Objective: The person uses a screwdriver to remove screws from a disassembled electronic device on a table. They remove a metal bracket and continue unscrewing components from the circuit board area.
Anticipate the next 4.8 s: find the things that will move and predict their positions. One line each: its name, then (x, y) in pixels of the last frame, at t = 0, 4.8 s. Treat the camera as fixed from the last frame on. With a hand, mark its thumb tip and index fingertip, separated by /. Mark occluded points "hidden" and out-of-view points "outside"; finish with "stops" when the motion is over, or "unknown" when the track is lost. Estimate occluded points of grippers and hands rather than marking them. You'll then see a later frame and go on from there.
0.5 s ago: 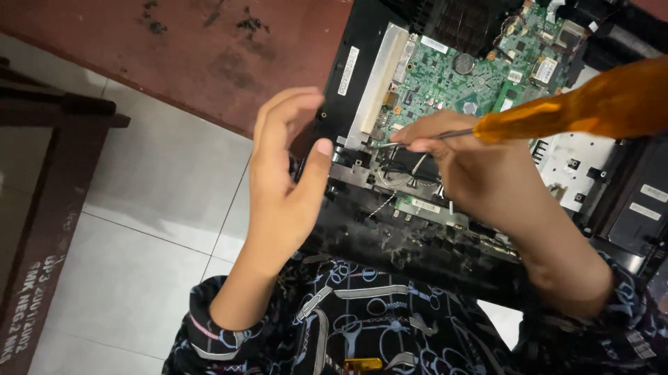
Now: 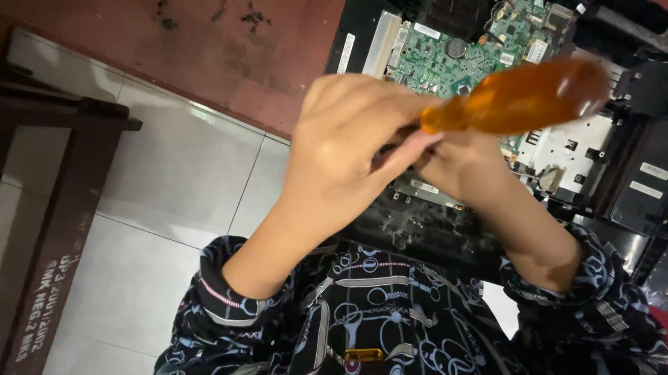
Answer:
left hand: (429, 127)/(430, 110) (228, 130)/(251, 147)

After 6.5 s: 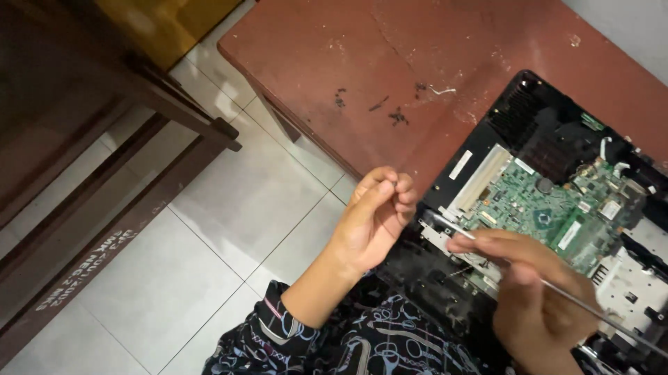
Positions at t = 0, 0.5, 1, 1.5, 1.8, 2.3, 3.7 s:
long screwdriver with orange handle: (637, 340) outside outside outside outside (642, 215) (605, 170)
small black screw: (396, 184) (433, 215) (472, 247) (529, 275) (542, 255) (498, 180) hidden
left hand: (391, 186)/(389, 180) (430, 216)/(433, 211) (466, 248)/(470, 239) (517, 274)/(527, 270) (515, 257)/(526, 234) (468, 219)/(459, 177) (580, 179)/(576, 167)
right hand: (522, 274)/(486, 248) (533, 283)/(491, 258) (594, 308)/(539, 279) (650, 308)/(589, 289) (660, 286)/(599, 270) (537, 185)/(521, 190) (529, 184)/(515, 183)

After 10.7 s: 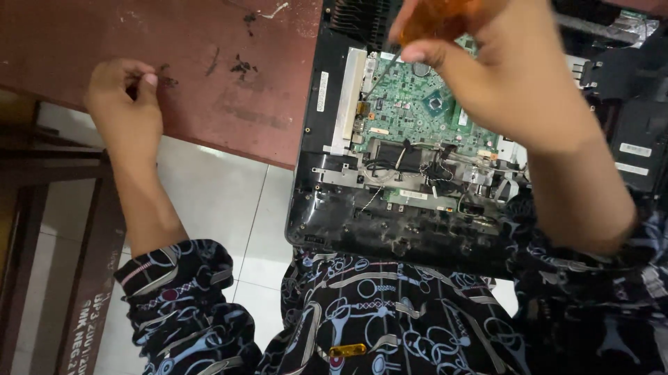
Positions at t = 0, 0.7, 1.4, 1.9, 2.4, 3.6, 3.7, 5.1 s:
long screwdriver with orange handle: (409, 44) (550, 1) (571, 38) outside outside (426, 2) outside outside
small black screw: hidden (368, 97) (372, 90) (369, 82) (371, 47) (369, 52) (371, 52) hidden
left hand: (149, 81)/(154, 75) (363, 88)/(361, 68) (366, 93)/(362, 61) (363, 94)/(364, 57) (355, 85)/(352, 50) (352, 88)/(353, 48) (353, 88)/(355, 48) (396, 21)/(402, 19)
right hand: (398, 45)/(400, 44) (409, 66)/(392, 88) (426, 64)/(400, 77) (420, 48)/(401, 63) (400, 20)/(395, 37) (375, 32)/(385, 45) (380, 35)/(386, 50) (400, 50)/(384, 46)

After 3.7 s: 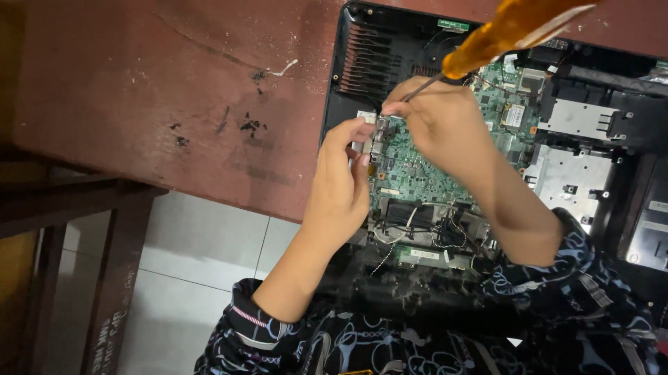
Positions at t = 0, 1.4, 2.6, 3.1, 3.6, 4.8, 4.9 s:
long screwdriver with orange handle: (452, 69) (433, 63) (429, 99) (432, 90) (442, 57) (463, 91) (470, 70)
left hand: (360, 154)/(362, 120) (404, 101)/(411, 99) (388, 113)/(413, 107) (400, 107)/(415, 109) (394, 107)/(412, 88) (384, 118)/(408, 96) (369, 111)/(399, 89)
right hand: (388, 102)/(394, 115) (410, 110)/(393, 106) (545, 88)/(451, 51) (469, 97)/(489, 53) (444, 17)/(511, 3) (485, 78)/(556, 79) (480, 1)/(615, 51)

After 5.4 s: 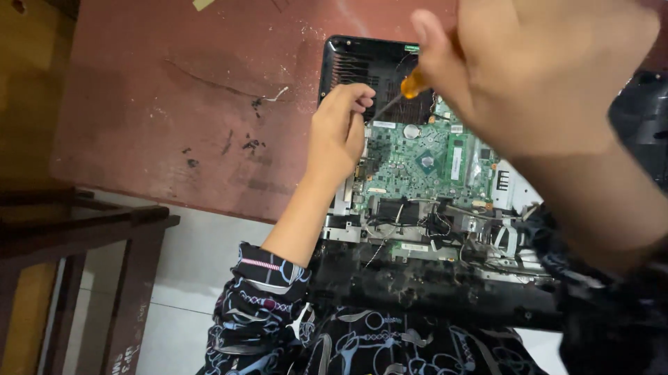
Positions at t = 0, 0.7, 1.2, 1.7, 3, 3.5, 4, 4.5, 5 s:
long screwdriver with orange handle: (411, 87) (403, 85) (422, 139) (421, 142) (405, 150) (389, 135) (428, 130) (423, 162) (460, 220)
left hand: (349, 118)/(371, 97) (350, 113)/(368, 93) (349, 114)/(369, 94) (350, 115)/(369, 96) (352, 114)/(371, 96) (353, 115)/(370, 98) (351, 115)/(369, 100) (342, 102)/(359, 81) (181, 165)/(174, 146)
right hand: (423, 15)/(495, 34) (428, 68)/(431, 57) (464, 123)/(472, 89) (457, 126)/(476, 83) (437, 116)/(428, 80) (396, 115)/(429, 103) (473, 73)/(502, 113) (453, 137)/(460, 125) (431, 215)/(425, 200)

